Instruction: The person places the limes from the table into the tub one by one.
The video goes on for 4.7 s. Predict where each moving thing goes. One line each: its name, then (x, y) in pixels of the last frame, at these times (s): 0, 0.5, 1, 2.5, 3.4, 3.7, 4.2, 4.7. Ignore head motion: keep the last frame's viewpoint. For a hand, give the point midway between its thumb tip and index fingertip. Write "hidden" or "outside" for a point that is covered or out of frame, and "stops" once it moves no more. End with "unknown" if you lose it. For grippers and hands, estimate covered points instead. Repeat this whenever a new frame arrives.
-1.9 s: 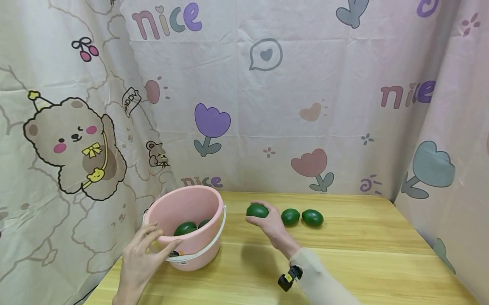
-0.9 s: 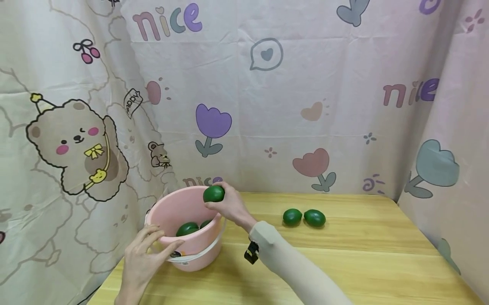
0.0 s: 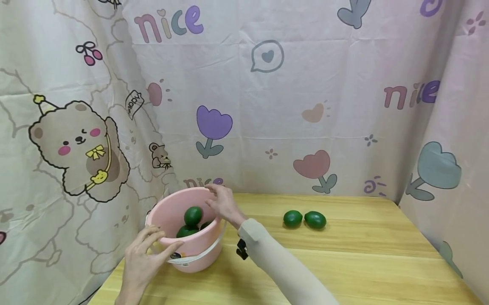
green lime: (315, 220) (315, 220) (315, 220) (315, 220) (314, 219) (313, 218) (315, 217) (319, 212)
right hand: (199, 194) (204, 195) (216, 197) (293, 210) (317, 217) (314, 218) (311, 219) (314, 214)

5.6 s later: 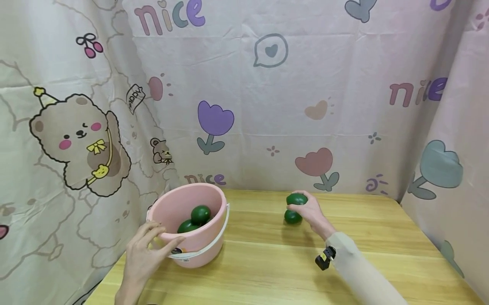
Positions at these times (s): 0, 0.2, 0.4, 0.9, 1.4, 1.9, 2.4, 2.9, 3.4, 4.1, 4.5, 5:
green lime: (296, 200) (291, 199) (281, 200) (259, 194) (230, 188) (210, 194) hidden hidden hidden hidden hidden hidden
right hand: (287, 201) (280, 201) (269, 201) (250, 195) (219, 189) (199, 195) (208, 192) (224, 197) (239, 206) (264, 216) (284, 227) (301, 225)

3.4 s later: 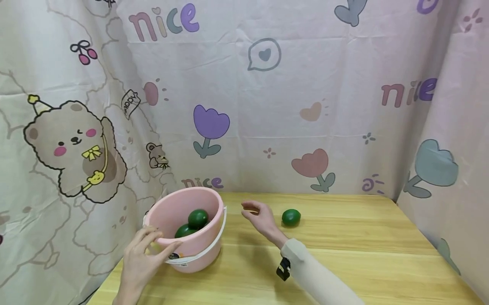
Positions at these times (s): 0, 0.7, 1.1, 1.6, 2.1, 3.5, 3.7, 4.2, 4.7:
green lime: (291, 218) (291, 218) (291, 218) (291, 218) (291, 218) (288, 217) (286, 219) (275, 221) (265, 216)
right hand: (236, 209) (260, 218) (281, 229) (298, 226) (300, 220) (281, 220) (278, 222) (265, 224) (254, 220)

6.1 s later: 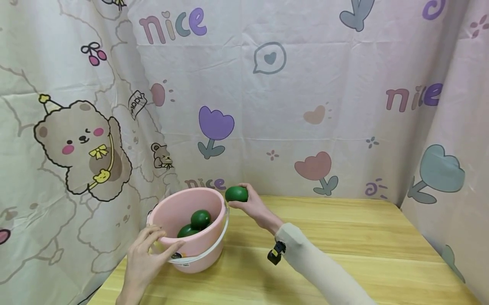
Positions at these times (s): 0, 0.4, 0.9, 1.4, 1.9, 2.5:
green lime: (237, 195) (221, 195) (208, 197) (207, 197) (177, 229) (177, 229)
right hand: (227, 196) (209, 197) (197, 199) (196, 198) (196, 200) (216, 199)

